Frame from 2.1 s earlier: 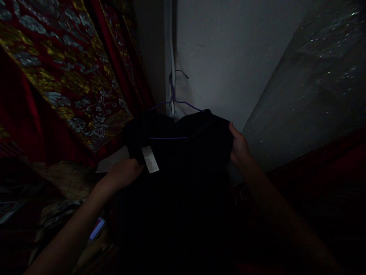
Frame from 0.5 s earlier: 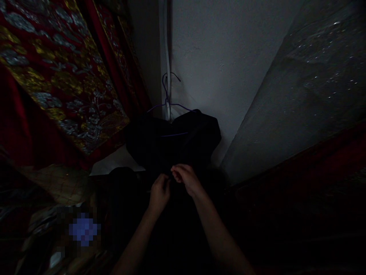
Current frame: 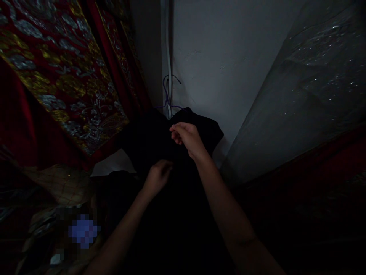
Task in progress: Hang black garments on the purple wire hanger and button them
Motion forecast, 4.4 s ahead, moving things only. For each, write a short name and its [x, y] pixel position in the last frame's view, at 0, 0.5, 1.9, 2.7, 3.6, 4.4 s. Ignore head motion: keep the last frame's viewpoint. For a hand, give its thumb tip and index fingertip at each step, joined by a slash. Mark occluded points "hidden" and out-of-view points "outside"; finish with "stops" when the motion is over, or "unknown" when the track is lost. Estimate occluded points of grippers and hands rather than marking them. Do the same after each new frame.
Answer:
black short-sleeved dress: [172, 191] [171, 190] [170, 219] [169, 209] [167, 204] hidden
left hand: [170, 168]/[173, 166] [168, 126]/[171, 126] [164, 161]/[164, 152] [138, 167]/[140, 169] [138, 122]/[142, 120] unknown
right hand: [172, 125]/[170, 131] [172, 136]/[173, 141] [173, 165]/[170, 166] [195, 130]/[200, 136] [189, 141]/[184, 132] unknown

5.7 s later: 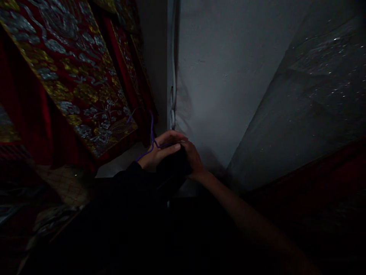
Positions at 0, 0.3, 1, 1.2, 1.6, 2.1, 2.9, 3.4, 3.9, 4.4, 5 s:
black short-sleeved dress: [143, 218] [181, 189] [174, 184] [177, 192] [170, 196] [171, 198] [181, 196] [176, 196] [170, 207] [172, 224] [175, 212]
purple wire hanger: [157, 164] [190, 124] [176, 112] [177, 129] stops
left hand: [180, 146]/[183, 140] [138, 147]/[155, 149] [154, 157]/[148, 151] [157, 173]/[154, 169] [160, 180]/[166, 185] [167, 189]/[154, 176] [182, 165]/[186, 163] [174, 123]/[175, 125] [142, 160]/[141, 164] [170, 160]/[172, 161] [175, 184]/[179, 176]
right hand: [173, 163]/[174, 144] [203, 140]/[216, 121] [193, 129]/[203, 104] [194, 146]/[201, 123] [174, 179]/[174, 187] [175, 186]/[175, 189] [183, 129]/[182, 133] [182, 138]/[184, 142] [181, 165]/[181, 170] [168, 175]/[166, 168] [181, 135]/[177, 133]

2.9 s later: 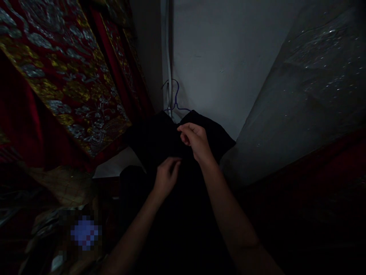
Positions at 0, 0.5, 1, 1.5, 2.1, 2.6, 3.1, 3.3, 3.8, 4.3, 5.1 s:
black short-sleeved dress: [178, 192] [174, 193] [168, 204] [170, 220] [173, 209] [190, 206] [175, 205] [176, 205] [175, 207] [171, 206] [171, 204]
left hand: [179, 162]/[183, 160] [169, 120]/[170, 122] [138, 158]/[138, 162] [167, 157]/[169, 158] [172, 180]/[176, 172] [188, 177]/[182, 181] [138, 142]/[141, 145] [143, 142]/[142, 148] [140, 149]/[137, 156] [136, 140]/[141, 144] [154, 121]/[155, 119]
right hand: [179, 125]/[178, 130] [179, 135]/[181, 139] [178, 162]/[178, 167] [165, 173]/[163, 165] [178, 132]/[174, 130] [193, 138]/[193, 143] [200, 135]/[206, 143] [200, 136]/[202, 143] [198, 138]/[200, 144] [194, 140]/[196, 146] [201, 142]/[196, 127]

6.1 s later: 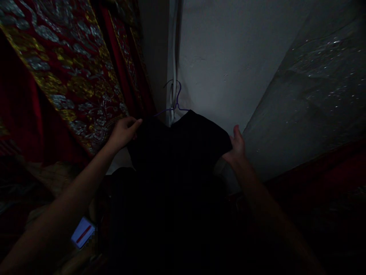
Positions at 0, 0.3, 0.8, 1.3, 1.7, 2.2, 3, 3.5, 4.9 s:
black short-sleeved dress: [174, 192] [179, 191] [186, 185] [161, 217] [161, 208] [167, 185] [169, 194] [171, 193] [170, 198]
purple wire hanger: [177, 125] [184, 121] [190, 105] [160, 176] [151, 153] [162, 110] [170, 124] stops
left hand: [142, 120]/[140, 126] [160, 108]/[162, 101] [163, 119]/[167, 118] [166, 182]/[165, 183] [150, 132]/[146, 134] [162, 161]/[171, 148] [166, 174]/[165, 172] [168, 182]/[172, 175] [168, 186]/[171, 187]
right hand: [223, 122]/[211, 126] [225, 122]/[218, 125] [235, 123]/[215, 125] [184, 164]/[181, 155] [205, 141]/[202, 147] [219, 93]/[207, 102] [219, 128]/[216, 128] [172, 177]/[174, 185] [173, 174]/[172, 181]

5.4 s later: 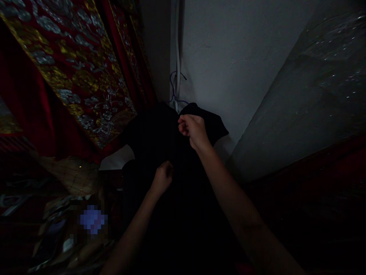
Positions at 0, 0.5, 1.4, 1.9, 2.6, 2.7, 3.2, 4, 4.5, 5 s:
black short-sleeved dress: [174, 187] [177, 189] [173, 196] [178, 216] [175, 204] [170, 201] [172, 199] [187, 186] [181, 188] [178, 186]
left hand: [171, 171]/[174, 171] [177, 122]/[178, 124] [142, 151]/[142, 157] [171, 154]/[170, 155] [161, 166]/[158, 171] [153, 162]/[150, 167] [146, 133]/[145, 136] [143, 110]/[144, 103] [154, 110]/[155, 110] [151, 112]/[151, 115]
right hand: [181, 114]/[181, 122] [181, 122]/[180, 131] [184, 159]/[183, 166] [177, 164]/[176, 161] [183, 128]/[181, 131] [184, 128]/[186, 135] [184, 132]/[193, 140] [214, 117]/[221, 120] unknown

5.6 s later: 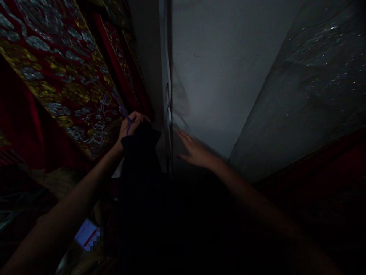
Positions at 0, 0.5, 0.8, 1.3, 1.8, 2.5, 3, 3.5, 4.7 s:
black short-sleeved dress: [146, 202] [165, 193] [170, 185] [169, 193] [174, 196] [173, 201] [172, 197] [167, 199] [177, 210]
purple wire hanger: [134, 139] [176, 128] [171, 114] [174, 125] stops
left hand: [143, 117]/[144, 123] [136, 128]/[151, 134] [151, 152]/[146, 145] [155, 170]/[152, 169] [171, 181]/[167, 172] [171, 147]/[172, 135] [171, 129]/[173, 129] [126, 145]/[125, 151] [161, 173]/[161, 175]
right hand: [176, 156]/[176, 133] [196, 142]/[202, 123] [195, 131]/[201, 108] [176, 168]/[175, 176] [173, 175]/[174, 184] [175, 128]/[174, 139] [175, 132]/[174, 141] [182, 161]/[182, 170] [182, 136]/[183, 134]

